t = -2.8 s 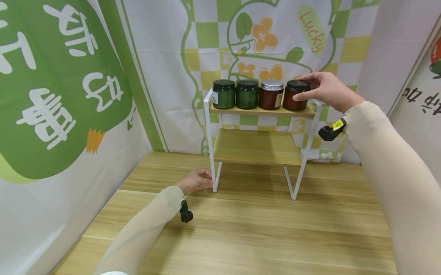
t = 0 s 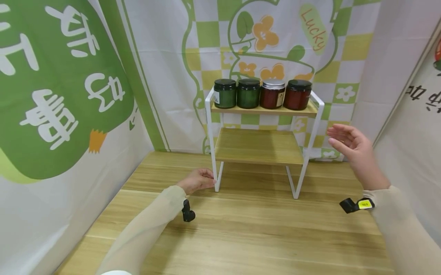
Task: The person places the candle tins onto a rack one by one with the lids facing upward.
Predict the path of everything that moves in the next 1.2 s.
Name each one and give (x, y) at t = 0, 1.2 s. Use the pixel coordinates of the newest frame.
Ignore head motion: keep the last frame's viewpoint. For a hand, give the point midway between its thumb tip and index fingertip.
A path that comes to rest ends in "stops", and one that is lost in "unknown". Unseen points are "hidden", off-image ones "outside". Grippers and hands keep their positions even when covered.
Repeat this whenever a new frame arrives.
right hand: (322, 135) (303, 179)

